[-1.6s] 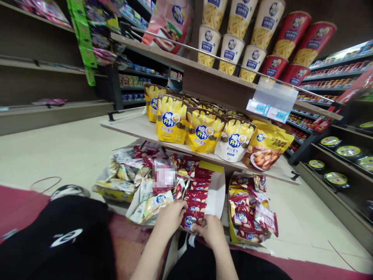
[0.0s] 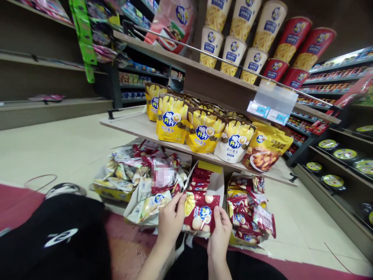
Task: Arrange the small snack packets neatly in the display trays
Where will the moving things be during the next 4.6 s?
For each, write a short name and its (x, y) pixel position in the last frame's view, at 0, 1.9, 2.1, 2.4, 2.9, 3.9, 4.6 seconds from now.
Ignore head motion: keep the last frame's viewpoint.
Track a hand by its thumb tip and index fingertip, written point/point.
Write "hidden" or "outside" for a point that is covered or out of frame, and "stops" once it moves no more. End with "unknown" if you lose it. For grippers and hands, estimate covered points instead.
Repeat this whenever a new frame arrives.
dark red snack packet: (201, 212) (212, 183) hidden hidden hidden hidden hidden
dark red snack packet: hidden hidden hidden (172, 170) (189, 189) (200, 218) (218, 218)
left hand: (185, 196)/(187, 196) (154, 188)/(157, 184) (149, 187)/(152, 183) (145, 187)/(149, 184) (174, 190)/(172, 182) (186, 198)/(188, 200) (214, 233)/(213, 244)
right hand: (217, 208)/(213, 208) (215, 174)/(211, 173) unknown

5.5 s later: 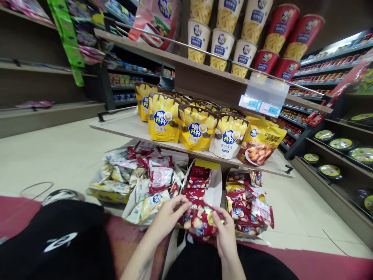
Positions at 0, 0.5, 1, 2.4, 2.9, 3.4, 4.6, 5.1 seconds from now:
dark red snack packet: (200, 218) (204, 210) (198, 224) (211, 182) (212, 181) (213, 179) hidden hidden
dark red snack packet: (160, 177) (160, 177) (160, 177) (160, 177) (160, 177) (160, 177) (202, 201) (207, 196)
left hand: (192, 202)/(190, 209) (196, 206)/(193, 208) (193, 200)/(193, 207) (180, 193)/(187, 189) (180, 193)/(186, 189) (164, 189)/(163, 185) (190, 199)/(190, 199) (195, 203)/(190, 213)
right hand: (214, 212)/(213, 207) (223, 209)/(225, 208) (215, 212)/(213, 221) (216, 182)/(214, 180) (211, 188)/(214, 184) (208, 194)/(209, 187) (206, 211)/(206, 207) (217, 206)/(211, 205)

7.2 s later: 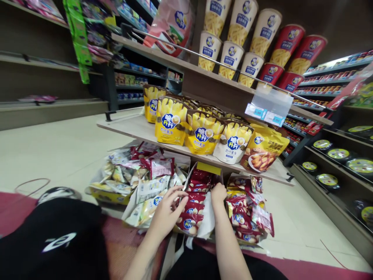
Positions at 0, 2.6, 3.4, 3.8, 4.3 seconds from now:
dark red snack packet: (213, 189) (234, 188) hidden hidden hidden
dark red snack packet: (162, 167) (165, 167) (226, 199) (225, 200) (236, 204)
left hand: (186, 198)/(187, 199) (164, 173)/(155, 172) (209, 205)/(200, 202) (203, 200)/(199, 200) (216, 215)/(214, 202)
right hand: (216, 188)/(216, 189) (243, 210)/(242, 198) (232, 203)/(226, 207) (234, 204)/(228, 205) (223, 209)/(227, 194)

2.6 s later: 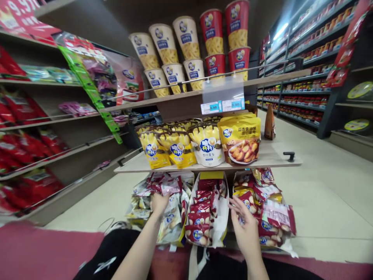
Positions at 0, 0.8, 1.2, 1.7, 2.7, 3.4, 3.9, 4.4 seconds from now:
dark red snack packet: (168, 187) (207, 204) (203, 206) (216, 206) (218, 192) (219, 190) (217, 195) (217, 195)
left hand: (169, 192)/(164, 193) (201, 213)/(198, 211) (192, 209)/(194, 210) (209, 222)/(211, 208) (218, 198)/(217, 198) (219, 196)/(214, 197) (172, 195)/(167, 192) unknown
right hand: (233, 211)/(232, 197) (223, 205)/(221, 211) (224, 206)/(222, 208) (216, 213)/(218, 196) (251, 208)/(263, 195) (249, 208)/(254, 197) (240, 205)/(243, 197) (214, 215)/(213, 203)

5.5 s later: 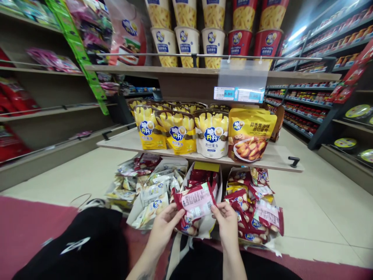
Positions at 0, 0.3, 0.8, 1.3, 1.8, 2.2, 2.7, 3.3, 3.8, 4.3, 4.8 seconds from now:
dark red snack packet: (195, 202) (200, 205) (207, 207) (204, 206) (194, 222) (195, 214) (193, 200) (203, 214) (200, 215) (201, 218) (204, 220)
left hand: (185, 210)/(183, 205) (188, 215)/(189, 212) (188, 210)/(190, 208) (193, 211)/(192, 212) (183, 209)/(183, 210) (179, 207)/(180, 205) (185, 216)/(187, 207) (205, 236)/(207, 220) (204, 242)/(203, 220) (154, 195)/(155, 191) (169, 199)/(170, 203)
right hand: (212, 205)/(214, 209) (225, 200)/(219, 202) (221, 203)/(218, 196) (220, 203)/(215, 203) (212, 210)/(209, 213) (213, 207)/(207, 209) (226, 205)/(227, 195) (207, 207)/(206, 208) (197, 215)/(198, 207) (205, 207)/(205, 203) (212, 207)/(213, 207)

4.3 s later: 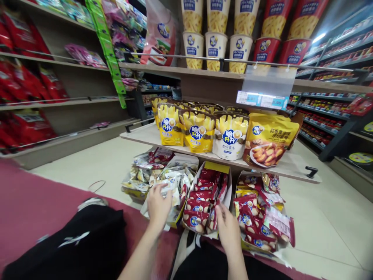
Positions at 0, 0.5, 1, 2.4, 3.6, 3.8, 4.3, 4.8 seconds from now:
dark red snack packet: (213, 218) (215, 220) (217, 212) hidden hidden (223, 215) (223, 212) (224, 209)
dark red snack packet: (183, 194) (181, 192) (199, 194) (210, 212) (206, 202) (208, 206) (215, 207) (217, 211)
left hand: (169, 190)/(169, 186) (181, 195)/(182, 199) (188, 195)/(188, 196) (204, 203)/(207, 205) (199, 203)/(195, 192) (200, 205)/(200, 192) (209, 224)/(216, 208) (212, 231)/(219, 213)
right hand: (218, 208)/(216, 204) (224, 209)/(224, 209) (219, 217)/(225, 200) (228, 206)/(225, 205) (218, 222)/(212, 201) (226, 214)/(228, 205) (220, 217)/(218, 214) (223, 214)/(222, 209)

